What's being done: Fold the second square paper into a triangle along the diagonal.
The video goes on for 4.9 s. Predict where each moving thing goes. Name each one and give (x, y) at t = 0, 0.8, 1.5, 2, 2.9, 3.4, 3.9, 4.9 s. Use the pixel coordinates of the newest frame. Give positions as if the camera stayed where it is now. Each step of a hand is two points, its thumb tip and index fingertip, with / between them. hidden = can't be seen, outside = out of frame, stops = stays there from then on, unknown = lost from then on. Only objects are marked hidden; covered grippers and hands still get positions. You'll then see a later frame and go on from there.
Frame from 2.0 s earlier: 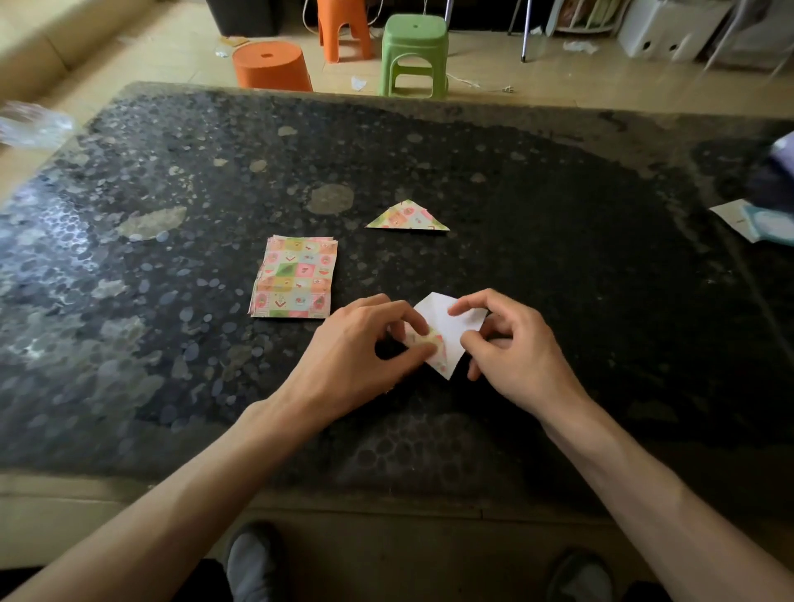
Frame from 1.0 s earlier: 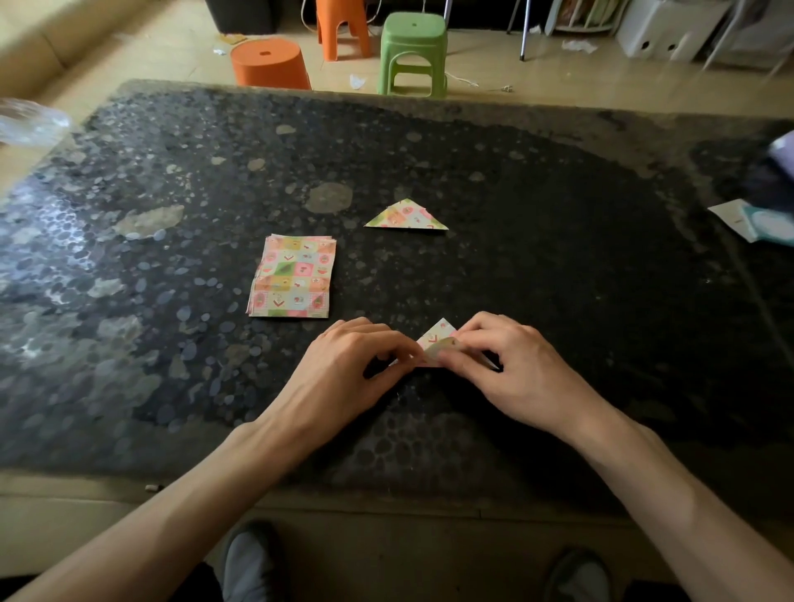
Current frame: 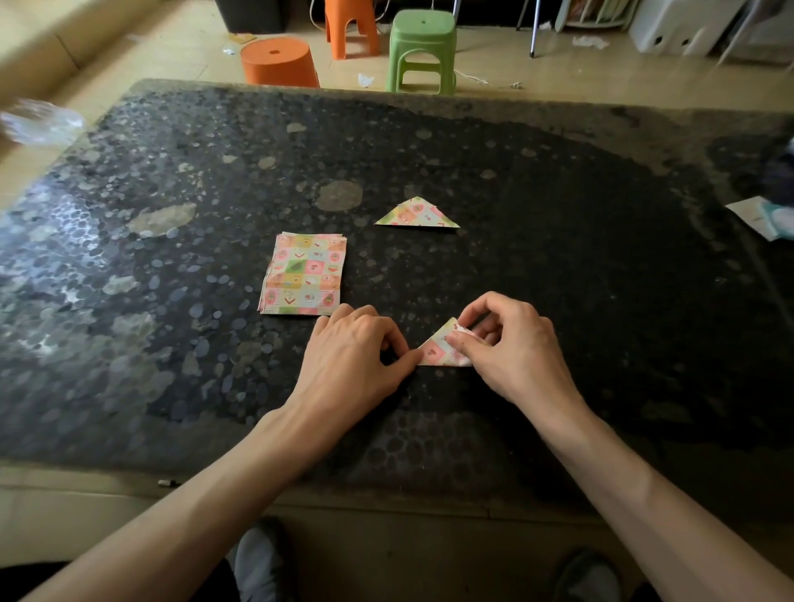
left hand: (428, 349)/(404, 355) (422, 342)/(427, 337) (426, 347)/(437, 339) (426, 352)/(438, 341) (424, 352)/(436, 340) (422, 353)/(439, 341) (427, 351)/(438, 340) (457, 345)/(464, 328)
right hand: (450, 330)/(463, 323) (451, 328)/(450, 324) (452, 331)/(451, 322) (433, 346)/(452, 327) (427, 355)/(453, 324) (441, 355)/(456, 323) (456, 356)/(462, 322) (472, 361)/(470, 330)

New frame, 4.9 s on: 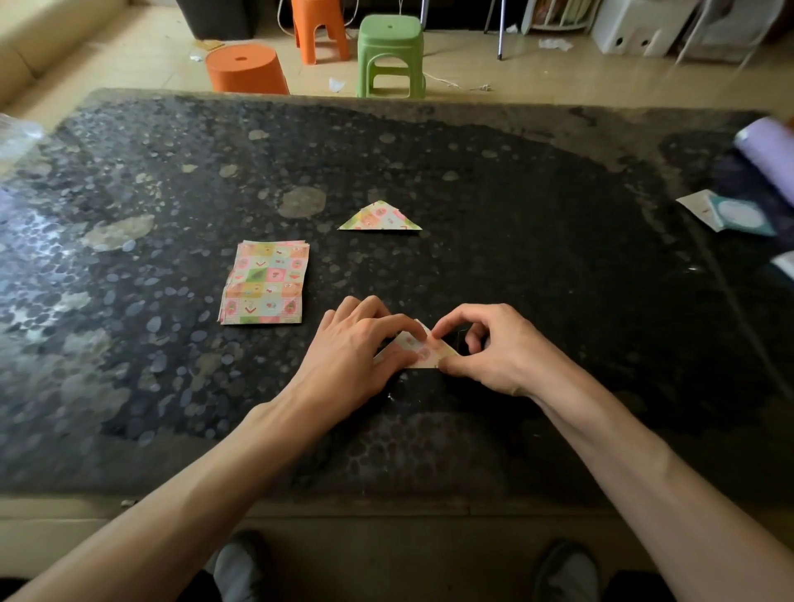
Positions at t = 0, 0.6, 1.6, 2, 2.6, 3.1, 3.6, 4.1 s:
patterned square origami paper: (421, 351) (425, 350) (420, 349) (413, 348) (414, 346) (421, 334) (417, 339) (406, 282)
left hand: (419, 346)/(426, 328) (417, 347)/(424, 330) (412, 350)/(422, 331) (383, 355)/(384, 329) (399, 360)/(399, 333) (399, 348)/(395, 348) (393, 313)/(395, 317) (391, 313)/(389, 315)
right hand: (434, 361)/(432, 331) (456, 366)/(443, 326) (434, 359)/(443, 330) (414, 353)/(445, 334) (447, 358)/(444, 328) (420, 365)/(420, 326) (426, 320)/(418, 315) (424, 304)/(421, 305)

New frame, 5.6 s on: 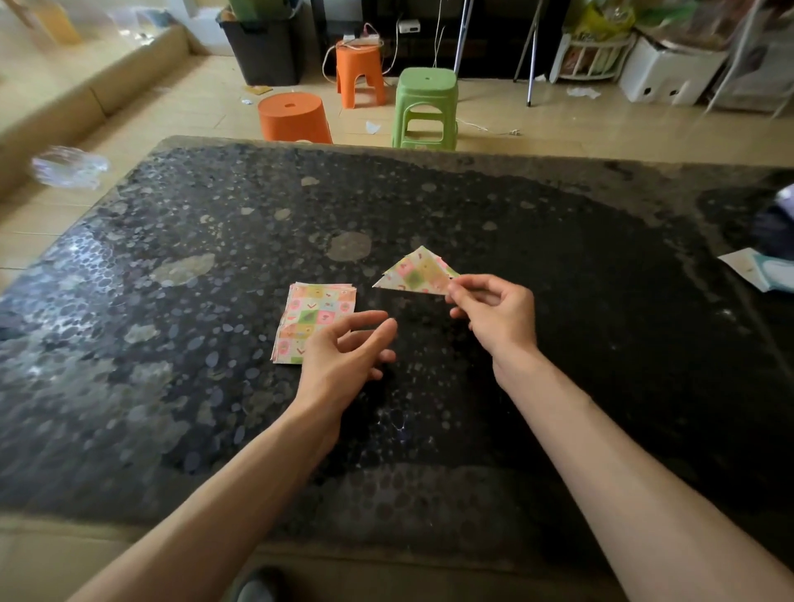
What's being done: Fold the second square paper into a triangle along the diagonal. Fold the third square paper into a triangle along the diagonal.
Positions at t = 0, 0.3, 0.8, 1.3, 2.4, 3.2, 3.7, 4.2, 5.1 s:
patterned square origami paper: (313, 319) (313, 319) (320, 320) (324, 312) (422, 373) (450, 403) (454, 406) (457, 399) (444, 393)
left hand: (392, 319)/(389, 314) (390, 320)/(389, 314) (349, 332)/(325, 307) (334, 337)/(327, 340) (422, 377)/(417, 331) (406, 404)/(435, 394) (406, 393)/(441, 383) (418, 406)/(438, 382) (425, 411)/(407, 417)
right hand: (453, 288)/(454, 283) (440, 266)/(442, 266) (412, 279)/(416, 277) (387, 331)/(389, 323) (448, 383)/(470, 340) (497, 439)/(473, 411) (464, 489)/(455, 428) (473, 453)/(466, 443) (450, 390)/(454, 387)

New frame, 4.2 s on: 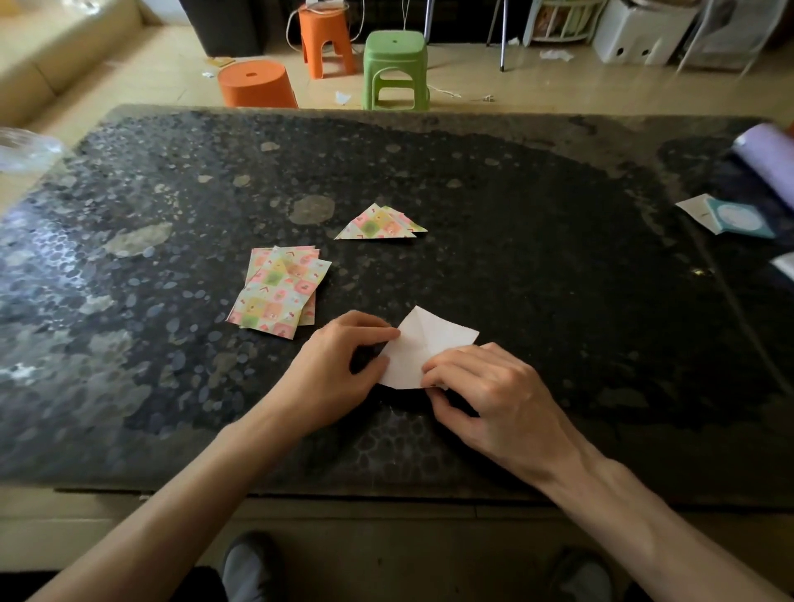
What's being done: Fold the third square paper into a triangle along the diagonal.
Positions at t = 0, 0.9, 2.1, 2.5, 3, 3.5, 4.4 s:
patterned square origami paper: (423, 350) (408, 345) stops
left hand: (381, 355)/(400, 332) (386, 357)/(371, 367) (385, 362)/(363, 359) (377, 364)/(386, 356) stops
right hand: (433, 393)/(427, 386) (412, 338)/(416, 336) (412, 340)/(404, 336) stops

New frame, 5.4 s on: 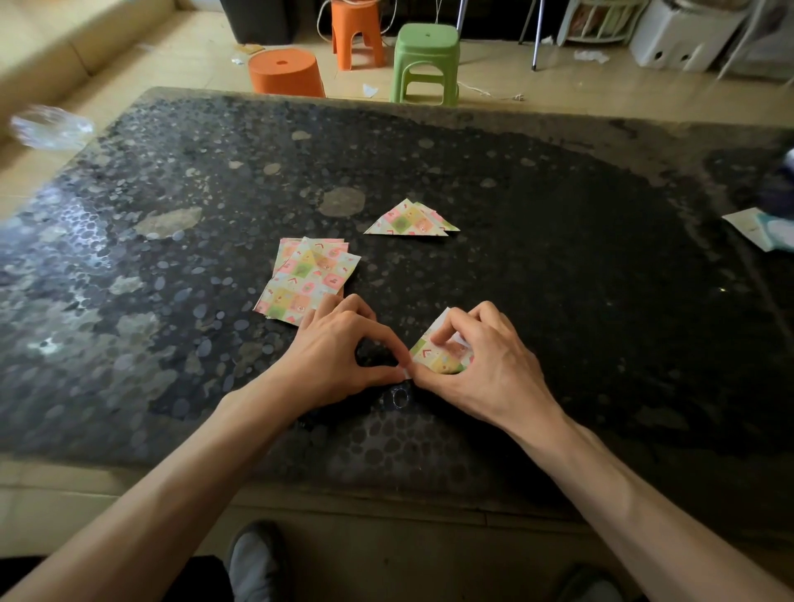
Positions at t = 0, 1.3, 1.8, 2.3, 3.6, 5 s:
patterned square origami paper: (438, 350) (446, 350) (451, 348) (456, 349) (435, 343) (445, 347)
left hand: (411, 372)/(414, 358) (419, 360)/(436, 353) (421, 364)/(435, 357) (422, 364)/(441, 362) (409, 375)/(400, 363) (430, 366)/(405, 356)
right hand: (400, 371)/(440, 346) (429, 370)/(436, 341) (449, 362)/(440, 335) (475, 364)/(461, 328) (411, 368)/(431, 364) (439, 369)/(460, 365)

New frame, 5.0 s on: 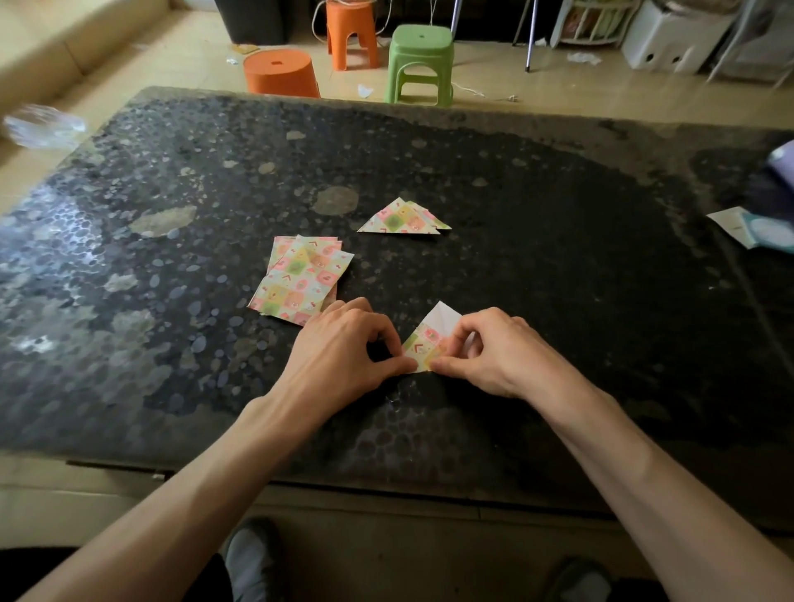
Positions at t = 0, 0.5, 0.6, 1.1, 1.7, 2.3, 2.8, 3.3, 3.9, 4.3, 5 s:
left hand: (421, 360)/(396, 351) (410, 371)/(408, 351) (405, 374)/(408, 351) (405, 367)/(417, 347) (421, 365)/(429, 340) (420, 364)/(426, 353) (422, 373)/(432, 360) (434, 372)/(431, 363) (436, 381)/(430, 364) stops
right hand: (429, 364)/(450, 359) (462, 362)/(477, 351) (469, 363)/(480, 350) (474, 334)/(483, 329) (470, 349)/(458, 337) (445, 401)/(443, 388) (444, 406)/(440, 397) (435, 377)/(443, 376) (431, 377)/(441, 374) (433, 376)/(446, 368) (431, 375)/(436, 368)

